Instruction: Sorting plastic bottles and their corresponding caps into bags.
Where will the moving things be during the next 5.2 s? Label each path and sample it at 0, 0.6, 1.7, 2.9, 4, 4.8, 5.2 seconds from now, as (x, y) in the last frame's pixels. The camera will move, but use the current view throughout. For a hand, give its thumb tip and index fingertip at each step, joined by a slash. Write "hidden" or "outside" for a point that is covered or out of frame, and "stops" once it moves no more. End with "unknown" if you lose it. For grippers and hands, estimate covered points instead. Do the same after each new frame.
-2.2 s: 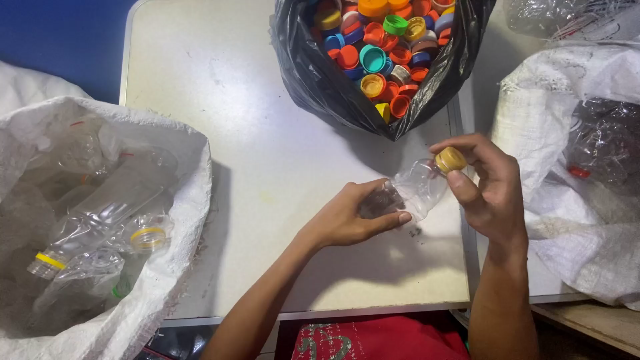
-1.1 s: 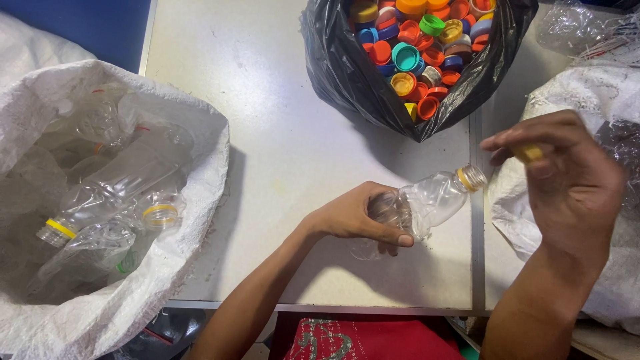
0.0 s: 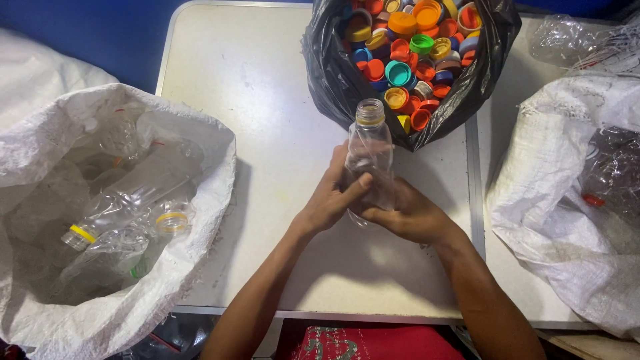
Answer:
clear bottle with yellow neck ring: (369, 160) (344, 198) (288, 173) (88, 185) stops
clear bottle with red neck ring: (610, 172) (610, 172) hidden hidden (626, 181) (444, 193) (393, 206)
red bottle cap: (593, 200) (593, 200) hidden hidden (600, 212) (479, 192) (408, 190)
left hand: (364, 183)/(376, 148) (361, 162)/(355, 175) (252, 140)/(299, 131) (292, 131)/(310, 133) (315, 134)/(319, 141) (423, 219)/(412, 169) (396, 207)/(387, 183)
right hand: (362, 216)/(356, 181) (341, 249)/(336, 236) (338, 212)/(343, 159) (199, 176)/(124, 170) (597, 220)/(630, 203) (464, 191)/(477, 190) (385, 191)/(406, 196)

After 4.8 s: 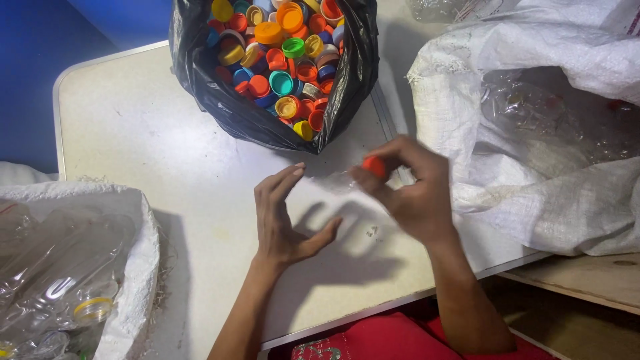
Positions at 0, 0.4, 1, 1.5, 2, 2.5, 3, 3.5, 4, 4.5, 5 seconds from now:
clear bottle with red neck ring: (340, 181) (303, 210) (301, 216) (300, 209) (272, 191) (297, 230) (296, 212) (289, 249) (277, 210) (286, 196) (291, 181)
red bottle cap: (374, 167) (303, 192) (334, 171) hidden hidden hidden hidden hidden hidden hidden hidden
left hand: (335, 211)/(297, 170) (317, 204)/(297, 186) (313, 220)/(324, 203) (290, 198)/(318, 178) (206, 181)/(257, 156) (287, 227)/(302, 221) (281, 188)/(279, 217) (273, 229)/(268, 250) (243, 184)/(253, 215) (217, 209)/(258, 181) (263, 184)/(259, 178)
right hand: (352, 174)/(368, 166) (282, 201)/(308, 196) (323, 192)/(332, 155) (269, 71)/(291, 16) (267, 189)/(273, 163) (276, 254)/(257, 245) (280, 260)/(287, 247) (297, 287)/(268, 290) (278, 245)/(285, 249) (287, 217)/(286, 240) (277, 207)/(285, 198)

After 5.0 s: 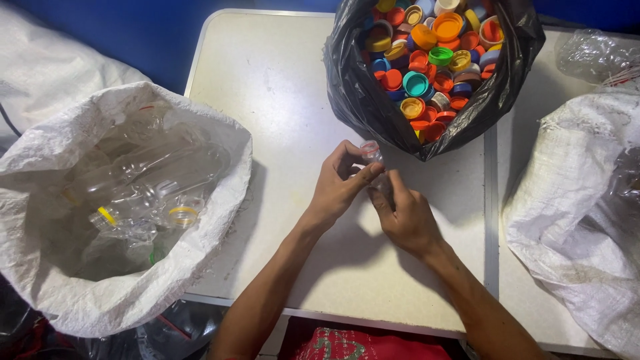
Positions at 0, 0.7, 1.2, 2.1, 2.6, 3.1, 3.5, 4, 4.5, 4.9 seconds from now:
clear bottle with red neck ring: (379, 178) (363, 172) (116, 252) stops
left hand: (378, 169)/(371, 162) (348, 140)/(361, 150) (362, 151)/(375, 164) (368, 153)/(372, 164) (375, 152)/(376, 163) (386, 151)/(386, 162) (383, 147)/(383, 158) (390, 154)/(388, 162) stops
right hand: (374, 195)/(378, 190) (324, 188)/(339, 159) (132, 242)/(88, 203) (294, 234)/(276, 215) outside outside outside outside outside outside

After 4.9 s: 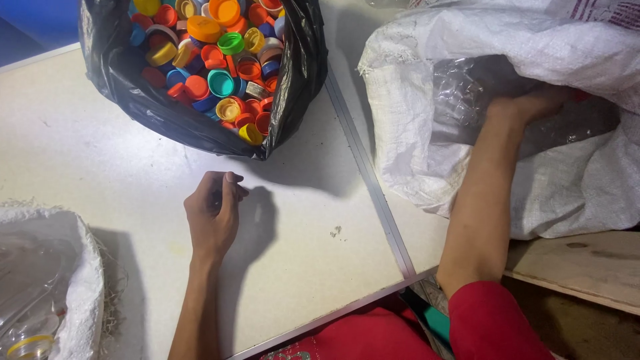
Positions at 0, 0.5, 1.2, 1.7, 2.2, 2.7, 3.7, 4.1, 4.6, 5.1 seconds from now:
small clear crinkled bottle: hidden hidden (538, 107) (237, 183) (251, 205) (251, 202) (263, 232) (247, 221) (229, 211) (223, 218)
red bottle cap: hidden hidden (476, 114) (286, 192) (280, 190) (276, 188) hidden hidden hidden hidden
left hand: (232, 175)/(241, 182) (237, 177)/(243, 184) (246, 181)/(246, 191) (238, 193)/(202, 179) (270, 210)/(251, 185) (263, 210)/(248, 182) (278, 261)/(286, 241) (265, 251)/(276, 209) (245, 242)/(252, 190) (210, 209)/(227, 205)
right hand: (578, 84)/(564, 62) (600, 85)/(590, 64) (491, 107)/(481, 114) (277, 212)/(285, 183) (277, 206)/(280, 182) (278, 203)/(269, 180) (359, 194)/(385, 141) (245, 157)/(264, 90) (251, 242)/(240, 214) (247, 231)/(243, 233)

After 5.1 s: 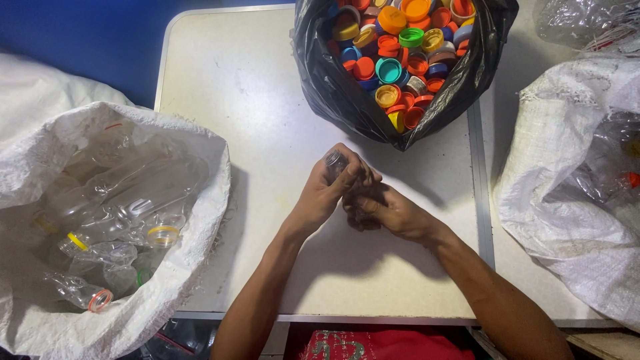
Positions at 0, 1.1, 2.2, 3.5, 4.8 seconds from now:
small clear crinkled bottle: (350, 183) (367, 167) (376, 199) hidden hidden
red bottle cap: (631, 180) (631, 180) hidden hidden outside
left hand: (355, 170)/(363, 172) (366, 167)/(359, 166) (334, 147)/(351, 157) (346, 156)/(354, 167) (377, 152)/(377, 161)
right hand: (361, 203)/(351, 204) (364, 187)/(362, 180) (357, 215)/(358, 178) (75, 311)/(8, 275) outside

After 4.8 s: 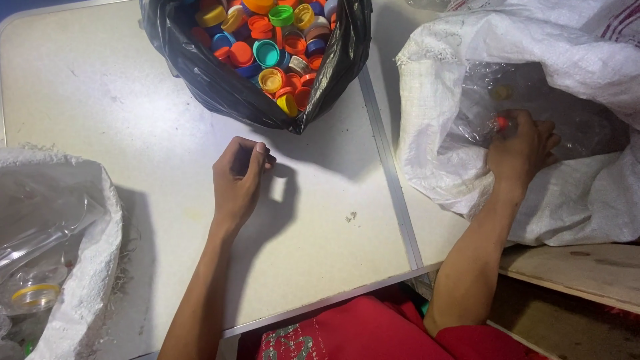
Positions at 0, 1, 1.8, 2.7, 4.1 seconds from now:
clear ribbed bottle with red neck ring: (472, 128) (293, 221) (277, 216) (251, 225) (264, 198)
red bottle cap: (502, 123) (321, 154) (235, 5) hidden hidden
left hand: (262, 146)/(269, 154) (305, 207)/(315, 191) (297, 205)/(308, 199) (260, 227)/(262, 203) (278, 185)/(277, 197)
right hand: (498, 133)/(506, 120) (300, 156)/(317, 157) (263, 26)/outside (258, 248)/(241, 256) (273, 203)/(278, 190)

